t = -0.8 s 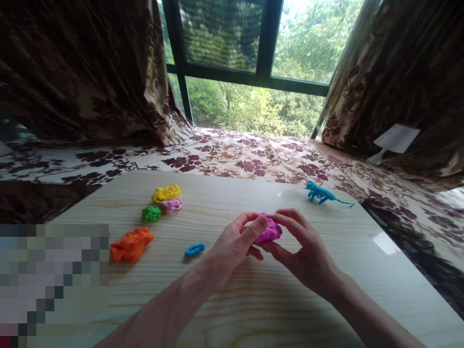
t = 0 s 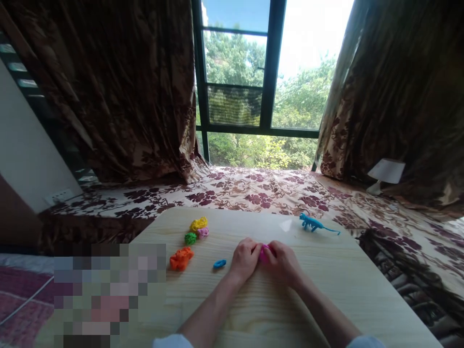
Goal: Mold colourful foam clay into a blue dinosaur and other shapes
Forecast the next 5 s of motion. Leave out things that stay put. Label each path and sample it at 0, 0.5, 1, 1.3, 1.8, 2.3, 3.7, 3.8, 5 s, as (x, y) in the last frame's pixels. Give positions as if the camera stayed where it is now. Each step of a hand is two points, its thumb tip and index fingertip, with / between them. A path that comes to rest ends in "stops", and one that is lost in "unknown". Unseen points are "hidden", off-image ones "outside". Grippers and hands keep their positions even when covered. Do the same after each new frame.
magenta clay lump: (264, 253) (263, 253) (264, 253) (263, 251) (263, 256) (261, 259) (262, 253) (262, 254) (263, 265)
left hand: (262, 245)/(262, 251) (263, 253)/(263, 245) (263, 253)/(262, 244) (264, 252)/(263, 244) (258, 258)/(261, 256) (257, 261)/(257, 258) (259, 261)/(260, 262) stops

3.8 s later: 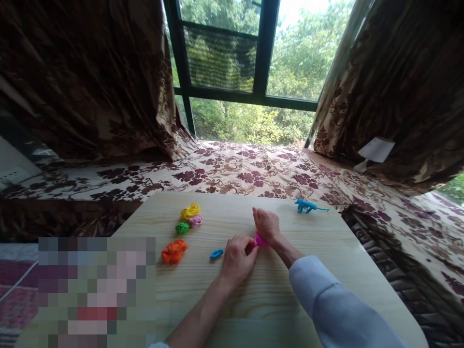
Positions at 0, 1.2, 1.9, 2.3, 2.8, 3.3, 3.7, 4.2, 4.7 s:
left hand: (258, 247)/(258, 246) (258, 245)/(258, 247) (258, 247)/(259, 250) (266, 251)/(262, 243) (262, 248)/(261, 248) stops

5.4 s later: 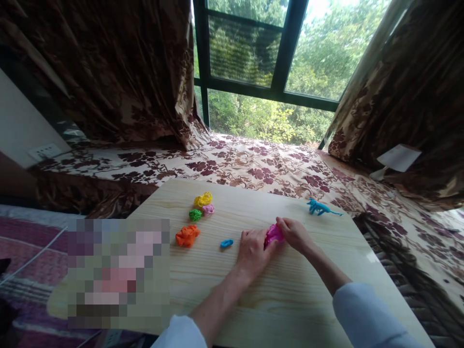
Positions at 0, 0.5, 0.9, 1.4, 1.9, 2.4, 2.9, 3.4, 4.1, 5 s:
magenta clay lump: (274, 234) (273, 242) (276, 241) (278, 259) (276, 246) (274, 244) (278, 246) (277, 242) (272, 239) (270, 246)
left hand: (277, 241)/(274, 236) (275, 246)/(277, 245) (273, 254)/(275, 248) (273, 253)/(271, 252) (278, 251)/(276, 247) (278, 250)/(276, 245) (269, 241)/(275, 241) (275, 247)/(275, 244) (274, 246)/(274, 244) (268, 245)/(276, 240)
right hand: (276, 225)/(276, 224) (272, 220)/(276, 233) (269, 213)/(272, 225) (264, 222)/(268, 236) (274, 218)/(277, 232) (272, 223)/(275, 233) (279, 234)/(281, 242) (280, 220)/(280, 235) (266, 219)/(267, 217) (271, 220)/(270, 240)

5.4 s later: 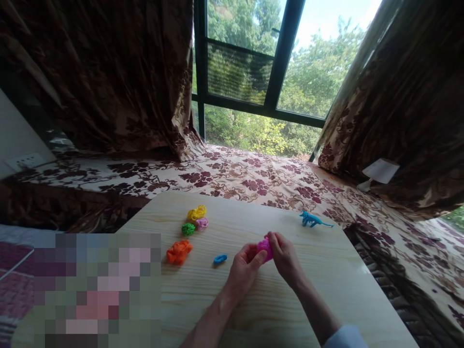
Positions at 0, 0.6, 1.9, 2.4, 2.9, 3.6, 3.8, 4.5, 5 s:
magenta clay lump: (265, 249) (265, 255) hidden (245, 254) (245, 251) (271, 254) (270, 249) (246, 259) (240, 271)
right hand: (271, 233)/(266, 244) (268, 235)/(269, 253) (276, 231)/(273, 249) (245, 249)/(247, 235) (251, 251)/(250, 241) (271, 232)/(270, 249) (273, 232)/(264, 243) (264, 252)/(261, 237) (269, 248)/(262, 246)

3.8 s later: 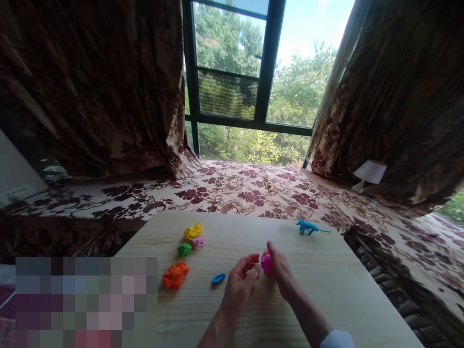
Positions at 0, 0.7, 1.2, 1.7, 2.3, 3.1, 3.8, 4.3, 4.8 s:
magenta clay lump: (267, 263) (244, 276) (238, 290) (254, 272) (261, 281) (235, 291) (259, 281) (248, 258) (247, 277)
left hand: (258, 265)/(259, 255) (245, 260)/(248, 257) (236, 255)/(238, 279) (237, 252)/(258, 255) (238, 253)/(258, 251) (234, 255)/(235, 275) (237, 254)/(258, 254) (245, 261)/(254, 257) (244, 262)/(251, 258)
right hand: (268, 245)/(261, 257) (260, 266)/(256, 251) (265, 262)/(259, 260) (247, 271)/(244, 263) (262, 244)/(262, 268) (257, 259)/(249, 256) (259, 250)/(261, 272) (255, 263)/(246, 256) (254, 264)/(249, 262)

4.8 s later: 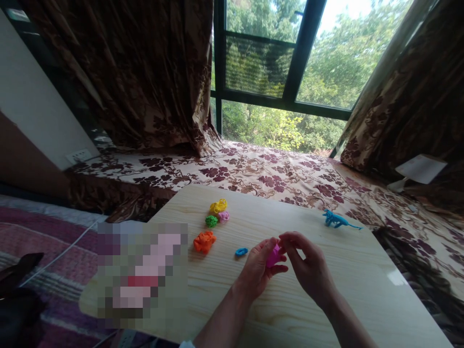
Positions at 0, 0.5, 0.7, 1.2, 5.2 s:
magenta clay lump: (273, 255) (271, 260) (269, 265) (287, 248) (272, 253)
left hand: (271, 241)/(278, 239) (273, 241)/(277, 247) (268, 237)/(272, 259) (266, 231)/(289, 236) (279, 246)/(274, 239)
right hand: (285, 246)/(280, 242) (291, 240)/(287, 235) (290, 240)/(287, 236) (279, 241)/(276, 233) (291, 234)/(282, 230)

